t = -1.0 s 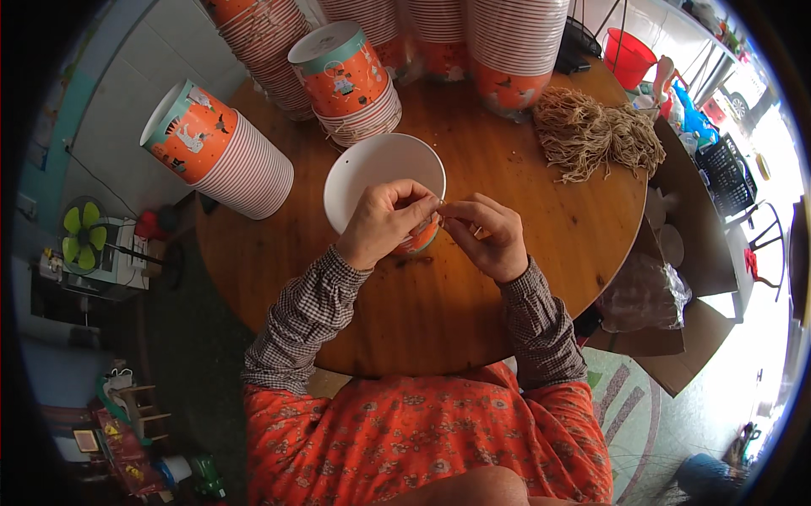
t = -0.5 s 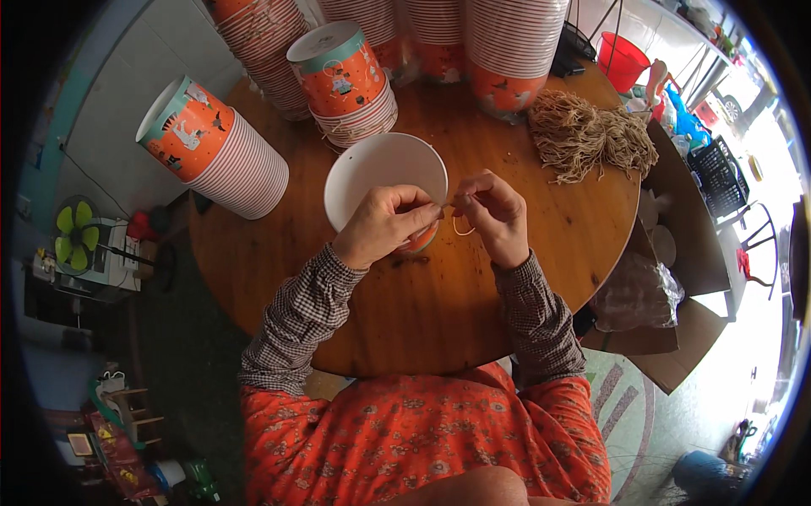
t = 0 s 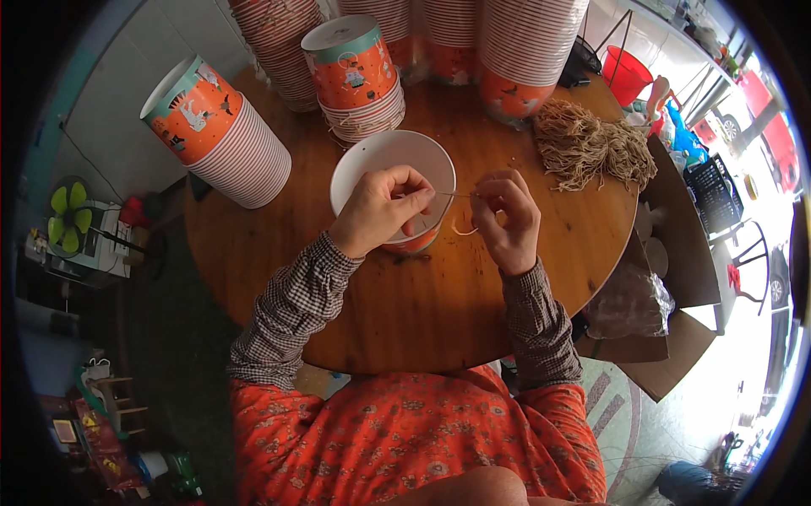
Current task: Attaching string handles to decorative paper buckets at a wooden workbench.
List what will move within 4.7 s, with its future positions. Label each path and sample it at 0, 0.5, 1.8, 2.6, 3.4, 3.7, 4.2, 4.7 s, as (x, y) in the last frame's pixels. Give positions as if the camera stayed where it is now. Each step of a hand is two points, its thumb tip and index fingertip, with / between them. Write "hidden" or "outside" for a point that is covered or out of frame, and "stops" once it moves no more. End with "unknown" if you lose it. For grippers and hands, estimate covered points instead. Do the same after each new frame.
tan string handle: (459, 196) (454, 220) (445, 213) (445, 211) stops
left hand: (431, 196)/(428, 200) (446, 206)/(448, 207) (425, 207)/(428, 194) (436, 207)/(432, 205) (430, 201)/(436, 196) (430, 195)/(440, 196) (431, 205)/(431, 197) (429, 207)/(432, 197)
right hand: (476, 200)/(480, 195) (450, 205)/(453, 197) (456, 198)/(449, 203) (442, 209)/(439, 209) (454, 203)/(448, 205) (442, 213)/(445, 207) stops

